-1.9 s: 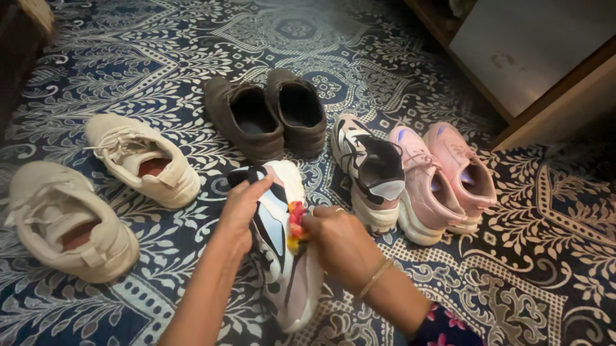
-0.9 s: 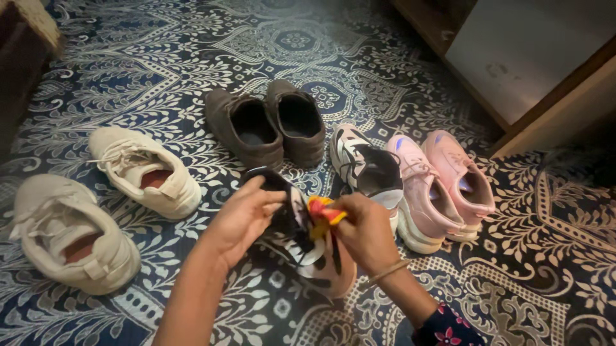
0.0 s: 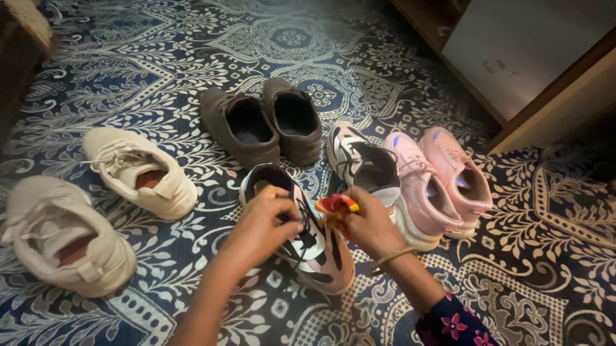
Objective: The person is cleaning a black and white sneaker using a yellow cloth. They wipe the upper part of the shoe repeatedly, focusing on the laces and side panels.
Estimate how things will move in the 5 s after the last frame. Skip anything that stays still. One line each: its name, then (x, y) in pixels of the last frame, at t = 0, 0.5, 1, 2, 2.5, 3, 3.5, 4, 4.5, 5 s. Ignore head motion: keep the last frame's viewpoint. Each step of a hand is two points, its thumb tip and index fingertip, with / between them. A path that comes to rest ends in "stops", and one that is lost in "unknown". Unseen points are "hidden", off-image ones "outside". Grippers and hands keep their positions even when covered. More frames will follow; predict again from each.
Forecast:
black and white sneaker: (302, 231) (301, 232) (295, 231) (295, 227) (284, 243) (291, 265) (284, 248) (282, 250) (278, 249) (277, 248)
yellow and red cloth: (335, 207) (325, 219) (319, 232) (328, 239) (333, 239) (304, 225) (294, 217) (275, 209) (277, 256) (283, 242)
left hand: (300, 229)/(294, 219) (295, 210)/(297, 214) (280, 205)/(274, 184) (274, 220)/(274, 199) (261, 200)/(270, 210) (294, 225)/(284, 239) (277, 195)/(294, 216) (270, 196)/(286, 214) (273, 190)/(287, 205) (268, 194)/(283, 209)
right hand: (332, 214)/(335, 206) (331, 221)/(318, 213) (306, 225)/(325, 213) (324, 212)/(327, 213) (337, 187)/(336, 187) (311, 240)/(308, 225) (306, 240)/(296, 206) (283, 220)/(276, 187) (293, 270)/(285, 220) (292, 254)/(292, 210)

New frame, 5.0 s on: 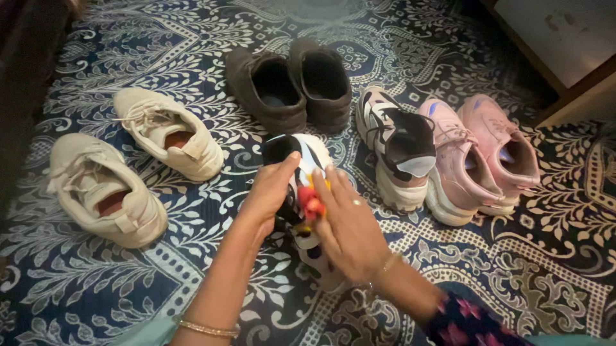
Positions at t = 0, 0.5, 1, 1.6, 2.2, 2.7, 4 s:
black and white sneaker: (303, 211) (314, 219) (307, 199) (304, 199) (315, 209) (314, 211) (311, 189)
yellow and red cloth: (310, 204) (317, 176) (307, 225) (306, 217) (324, 183) (315, 171) (309, 118)
left hand: (295, 156)/(310, 173) (301, 157)/(319, 171) (292, 153)/(309, 165) (292, 152)/(309, 164) (304, 156)/(314, 165) (301, 161)/(315, 167) (297, 134)/(306, 129)
right hand: (319, 216)/(320, 172) (324, 183)/(319, 150) (319, 241)/(317, 191) (329, 226)/(316, 181) (338, 200)/(332, 167) (328, 175)/(318, 143) (325, 126)/(316, 109)

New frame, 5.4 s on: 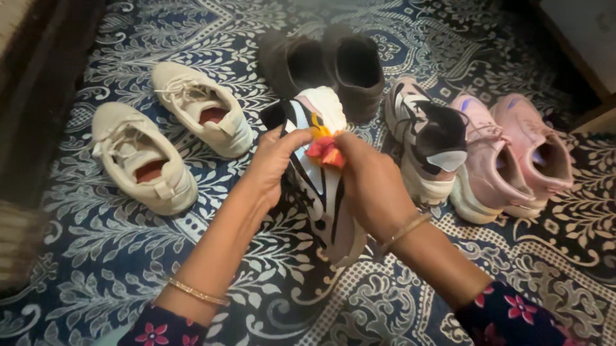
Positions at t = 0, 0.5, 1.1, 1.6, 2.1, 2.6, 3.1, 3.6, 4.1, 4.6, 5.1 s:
black and white sneaker: (320, 181) (325, 181) (327, 188) (319, 188) (317, 185) (317, 191) (317, 191) (322, 192) (319, 202) stops
yellow and red cloth: (324, 145) (338, 140) (329, 156) (319, 170) (313, 193) (323, 175) (320, 189) (374, 156) (348, 152) (357, 164) (350, 145)
left hand: (309, 133)/(319, 127) (319, 135)/(330, 133) (326, 133)/(336, 136) (319, 127)/(328, 131) (318, 133)/(325, 137) (320, 134)/(329, 137) (321, 138)/(329, 141) (327, 142)/(329, 152) (327, 149)/(329, 158) (329, 153)/(332, 162) (326, 148)/(334, 156)
right hand: (340, 160)/(330, 148) (350, 157)/(340, 120) (344, 167)/(333, 126) (339, 183)/(326, 144) (330, 211)/(323, 170) (342, 186)/(334, 150) (337, 204)/(321, 159) (388, 170)/(383, 145) (341, 178)/(339, 148) (350, 187)/(344, 166) (331, 168)/(342, 132)

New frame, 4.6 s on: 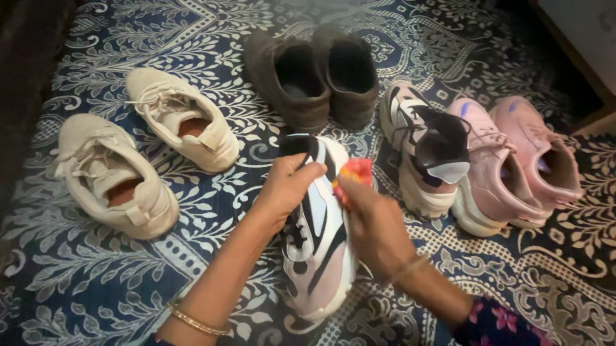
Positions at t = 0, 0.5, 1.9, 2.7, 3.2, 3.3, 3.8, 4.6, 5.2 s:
black and white sneaker: (318, 226) (316, 222) (322, 203) (327, 178) (321, 178) (323, 180) (320, 181) (316, 184) (316, 187)
yellow and red cloth: (353, 178) (344, 158) (350, 177) (350, 147) (342, 154) (346, 156) (357, 156) (336, 163) (340, 166)
left hand: (322, 167)/(325, 176) (318, 162)/(327, 170) (329, 169)/(328, 181) (322, 156)/(327, 160) (317, 156)/(318, 156) (315, 158)/(317, 155) (321, 166)/(322, 167) (325, 164)/(330, 167) (320, 166)/(332, 166)
right hand: (347, 203)/(339, 180) (326, 184)/(334, 144) (359, 195)/(344, 168) (353, 190)/(342, 159) (353, 203)/(341, 175) (358, 194)/(351, 168) (359, 192)/(352, 178) (342, 189)/(342, 171) (348, 191)/(346, 175)

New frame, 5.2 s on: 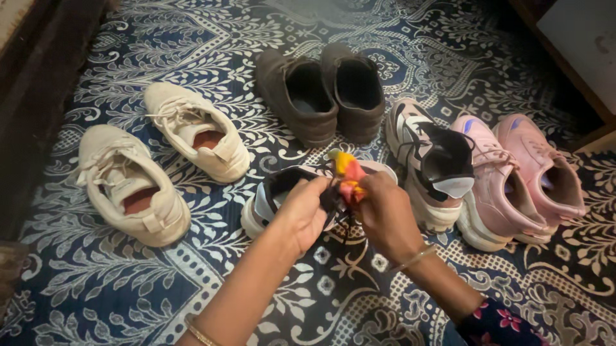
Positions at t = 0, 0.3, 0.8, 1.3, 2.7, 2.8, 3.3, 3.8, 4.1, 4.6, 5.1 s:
yellow and red cloth: (348, 177) (342, 170) (354, 179) (381, 165) (358, 158) (364, 158) (340, 166) (362, 197) (359, 186) (347, 179) (366, 168)
right hand: (356, 201)/(354, 186) (355, 186)/(356, 169) (356, 204)/(348, 184) (381, 190)/(379, 178) (373, 191)/(360, 174) (375, 189)/(362, 170) (366, 199)/(351, 181) (375, 179)/(360, 175) (367, 169)/(367, 164) (346, 204)/(339, 184) (363, 190)/(353, 175)

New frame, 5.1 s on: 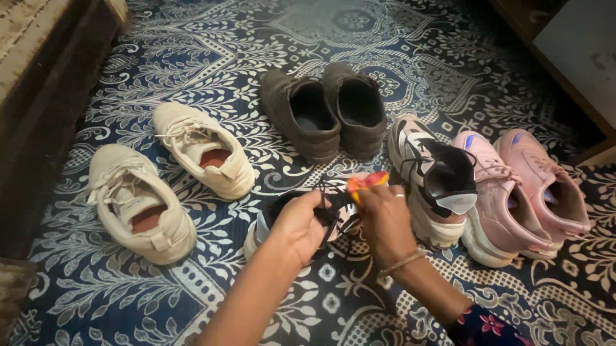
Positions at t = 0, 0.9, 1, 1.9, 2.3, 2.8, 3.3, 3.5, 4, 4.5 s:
yellow and red cloth: (367, 184) (342, 192) (338, 192) (349, 182) (354, 185) (356, 178) (353, 177) (354, 176) (355, 177) (346, 181)
left hand: (327, 197)/(330, 195) (320, 190)/(328, 190) (318, 194)/(332, 190) (323, 187)/(329, 187) (348, 201)/(323, 214) (335, 199)/(327, 219) (339, 185)/(350, 187) (335, 177)/(355, 182) (336, 166)/(357, 174) (342, 172)/(356, 171)
right hand: (364, 206)/(354, 190) (352, 219)/(341, 204) (348, 220)/(336, 199) (361, 209)/(345, 187) (360, 207)/(354, 193) (364, 203)/(355, 185) (361, 214)/(349, 184) (360, 212)/(350, 181) (360, 215)/(355, 177) (359, 209)/(345, 177)

